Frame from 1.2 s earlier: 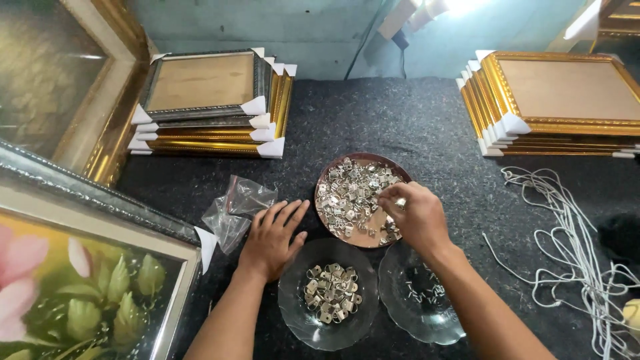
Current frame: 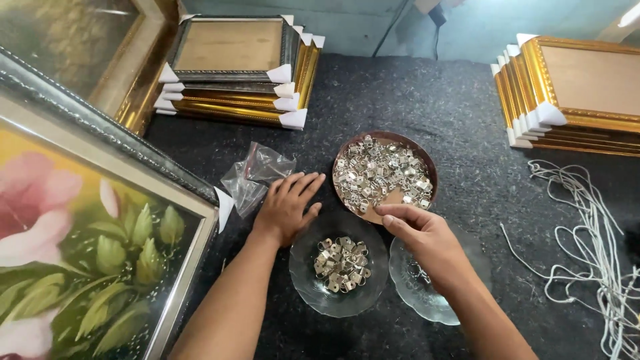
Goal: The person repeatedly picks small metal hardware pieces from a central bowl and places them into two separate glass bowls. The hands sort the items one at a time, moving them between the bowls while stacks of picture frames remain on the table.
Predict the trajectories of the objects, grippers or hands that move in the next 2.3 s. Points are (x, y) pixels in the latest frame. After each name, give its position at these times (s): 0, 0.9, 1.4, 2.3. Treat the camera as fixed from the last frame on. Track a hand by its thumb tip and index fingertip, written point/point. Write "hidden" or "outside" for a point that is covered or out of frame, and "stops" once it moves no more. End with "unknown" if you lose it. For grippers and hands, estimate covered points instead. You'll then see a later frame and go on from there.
small metal hanger piece: hidden hidden (457, 162) (296, 256)
right hand: (383, 218)/(375, 206) (378, 189)/(383, 184) (455, 176)/(455, 165) (378, 210)/(369, 195)

